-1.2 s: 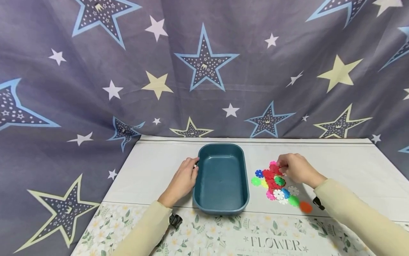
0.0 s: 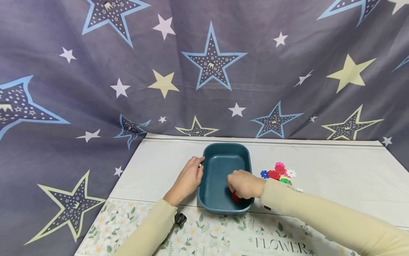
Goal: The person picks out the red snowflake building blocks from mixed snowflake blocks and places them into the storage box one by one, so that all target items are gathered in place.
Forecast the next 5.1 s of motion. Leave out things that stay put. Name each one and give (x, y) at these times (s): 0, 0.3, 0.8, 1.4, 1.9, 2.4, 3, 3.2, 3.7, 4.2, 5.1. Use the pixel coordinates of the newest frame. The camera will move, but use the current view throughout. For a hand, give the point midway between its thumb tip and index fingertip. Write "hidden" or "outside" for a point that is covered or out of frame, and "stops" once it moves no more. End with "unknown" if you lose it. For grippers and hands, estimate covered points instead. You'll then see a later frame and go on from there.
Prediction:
red snowflake block: hidden hidden hidden (281, 168) (280, 166) (264, 166) (234, 186) (235, 187) (235, 188) (235, 192) (235, 192)
right hand: (232, 190) (230, 189) (249, 168) (276, 168) (277, 166) (260, 166) (230, 183) (231, 181) (230, 179) (242, 168) (264, 174)

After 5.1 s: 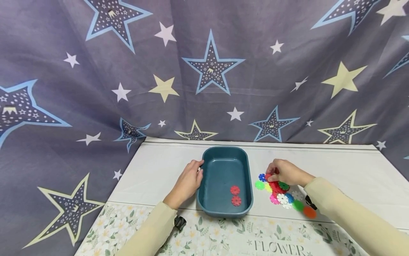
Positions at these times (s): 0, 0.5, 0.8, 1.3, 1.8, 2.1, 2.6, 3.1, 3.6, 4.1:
red snowflake block: (270, 177) (262, 170) (242, 180) (233, 181) (233, 183) stops
red snowflake block: (277, 169) (277, 169) (277, 169) (277, 169) (277, 169) (277, 169) (277, 169) (278, 168) (262, 163) (238, 170)
right hand: (262, 177) (256, 169) (237, 178) (228, 176) (227, 177) (238, 159) (272, 169) (274, 170) (258, 164) (234, 169)

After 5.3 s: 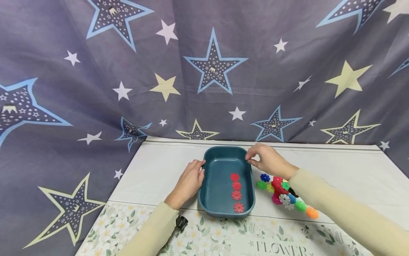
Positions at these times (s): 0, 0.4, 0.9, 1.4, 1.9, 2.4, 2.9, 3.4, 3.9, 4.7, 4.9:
red snowflake block: (277, 182) (278, 183) (277, 181) (263, 176) (236, 166) (234, 169) stops
red snowflake block: hidden hidden hidden hidden hidden hidden hidden hidden (289, 190) (279, 179) (275, 181)
right hand: (243, 161) (271, 185) (275, 185) (259, 175) (232, 163) (231, 164) (229, 161) (258, 173) (282, 193) (278, 181) (274, 180)

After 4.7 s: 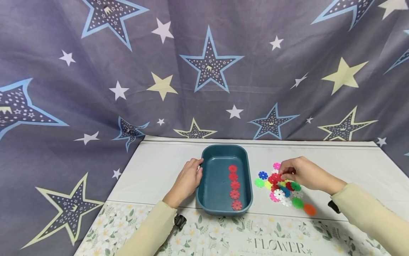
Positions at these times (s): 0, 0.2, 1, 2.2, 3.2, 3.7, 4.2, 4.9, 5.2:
red snowflake block: (277, 177) (273, 178) (237, 178) (218, 200) stops
red snowflake block: (276, 178) (276, 178) (276, 178) (276, 178) (275, 179) (274, 174) (245, 173) (216, 189) (217, 192)
right hand: (275, 179) (271, 178) (234, 178) (213, 190) (274, 184) (269, 175) (240, 174) (212, 187) (213, 189)

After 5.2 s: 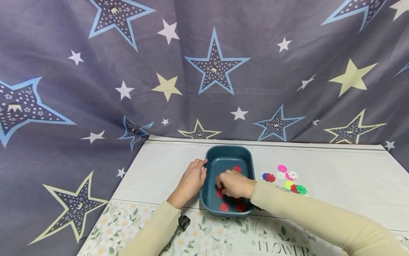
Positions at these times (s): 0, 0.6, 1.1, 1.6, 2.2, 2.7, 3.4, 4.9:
red snowflake block: (294, 188) (294, 188) (294, 188) (294, 188) (300, 184) (271, 175) (223, 182) (221, 187)
right hand: (217, 190) (234, 190) (227, 194) (274, 175) (291, 189) (267, 173) (219, 179) (265, 178)

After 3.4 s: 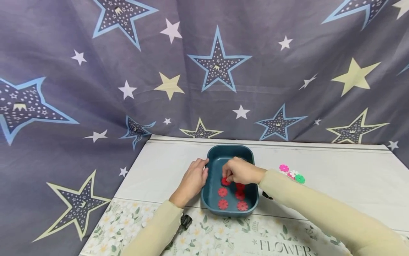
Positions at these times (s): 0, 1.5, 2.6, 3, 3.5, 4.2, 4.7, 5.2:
red snowflake block: hidden (273, 177) (234, 173) (225, 173) (225, 177) stops
red snowflake block: (282, 190) (282, 190) (282, 190) (282, 190) (282, 190) (282, 190) (283, 188) (277, 174)
right hand: (221, 178) (268, 177) (230, 170) (220, 170) (220, 168) (274, 189) (278, 190) (272, 174)

